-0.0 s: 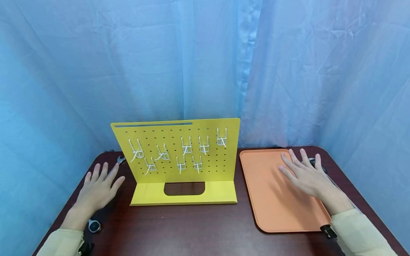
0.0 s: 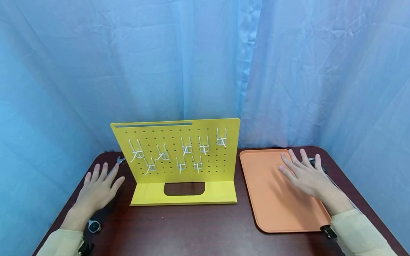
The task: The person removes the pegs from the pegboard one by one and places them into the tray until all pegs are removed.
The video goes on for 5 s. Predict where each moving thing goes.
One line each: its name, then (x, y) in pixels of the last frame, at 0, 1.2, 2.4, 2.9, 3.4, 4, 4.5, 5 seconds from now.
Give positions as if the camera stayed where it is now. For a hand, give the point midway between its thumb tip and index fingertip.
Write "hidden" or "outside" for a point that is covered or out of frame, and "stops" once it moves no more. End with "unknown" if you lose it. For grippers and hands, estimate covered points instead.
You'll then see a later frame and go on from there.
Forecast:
white wire peg hook: (222, 139) (222, 139) (222, 139) (222, 139) (222, 137) (224, 135) (250, 128) (258, 131)

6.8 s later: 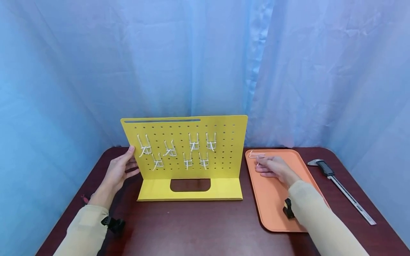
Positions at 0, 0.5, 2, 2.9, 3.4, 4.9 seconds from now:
white wire peg hook: (211, 142) (211, 142) (211, 142) (211, 142) (211, 142) (269, 145)
right hand: (259, 161) (260, 161) (218, 147) (210, 145) (211, 144) (269, 149)

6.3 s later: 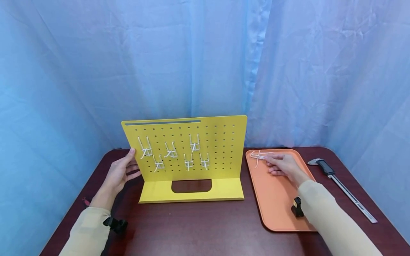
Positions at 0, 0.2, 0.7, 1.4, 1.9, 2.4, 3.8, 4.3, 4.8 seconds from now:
right hand: (269, 157) (269, 158) (270, 160) (263, 155) (235, 150) (210, 150) (194, 147) stops

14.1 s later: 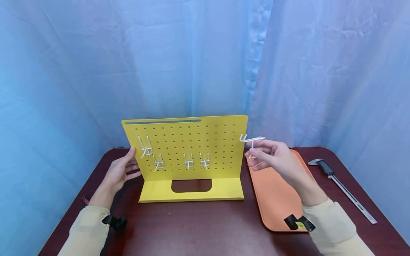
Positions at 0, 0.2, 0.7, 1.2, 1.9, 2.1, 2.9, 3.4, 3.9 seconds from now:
white wire peg hook: hidden (262, 142) (266, 152) (263, 162) (262, 167) (261, 167) (261, 168) (260, 169) hidden

